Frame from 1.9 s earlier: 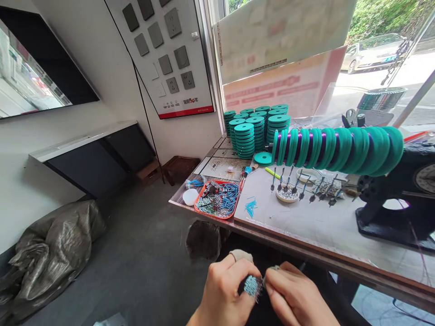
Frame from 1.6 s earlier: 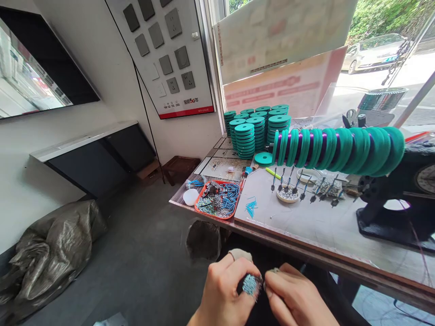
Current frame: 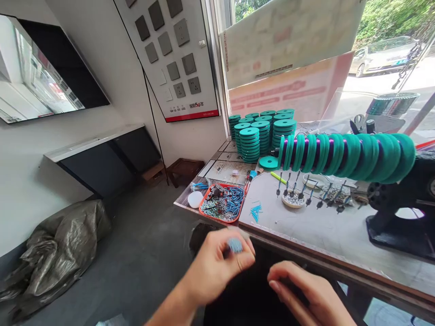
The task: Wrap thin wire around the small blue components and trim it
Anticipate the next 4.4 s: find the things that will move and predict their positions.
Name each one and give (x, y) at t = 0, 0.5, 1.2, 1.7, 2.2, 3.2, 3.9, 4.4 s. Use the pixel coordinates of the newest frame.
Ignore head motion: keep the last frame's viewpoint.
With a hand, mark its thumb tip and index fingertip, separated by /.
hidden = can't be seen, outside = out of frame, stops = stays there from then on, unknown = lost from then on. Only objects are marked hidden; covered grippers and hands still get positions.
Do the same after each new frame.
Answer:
small bundle of blue components: (235, 245) hidden hidden hidden hidden (226, 259) (205, 181) (239, 260)
bristly gray bundle of wired components: (217, 194) (214, 189) (231, 253) (231, 253) (234, 255) (241, 258) (218, 196) (218, 196)
left hand: (247, 240)/(242, 251) (216, 181)/(215, 181) (250, 257)/(244, 261) (250, 256)/(242, 263) (252, 258)/(243, 268) (252, 269)/(243, 262) (219, 190)/(216, 186) (251, 262)/(245, 269)

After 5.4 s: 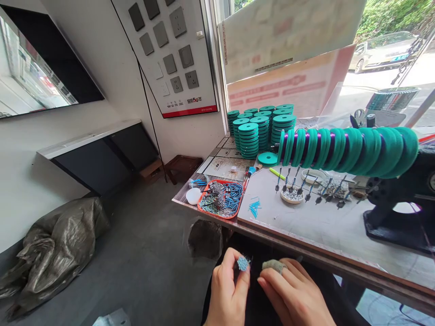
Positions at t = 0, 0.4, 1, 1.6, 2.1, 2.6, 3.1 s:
small bundle of blue components: (243, 264) (243, 264) (242, 270) (189, 237) (232, 253) (227, 255) (243, 257)
left hand: (252, 264)/(247, 274) (248, 262)/(248, 274) (252, 266)/(254, 278) (206, 236)/(210, 250) (251, 252)/(252, 257) (246, 260)/(245, 274) (275, 261)/(266, 242)
right hand: (266, 278)/(263, 289) (264, 279)/(262, 291) (266, 281)/(258, 266) (274, 280)/(281, 307) (281, 273)/(271, 278) (290, 272)/(274, 272) (333, 252)/(314, 259)

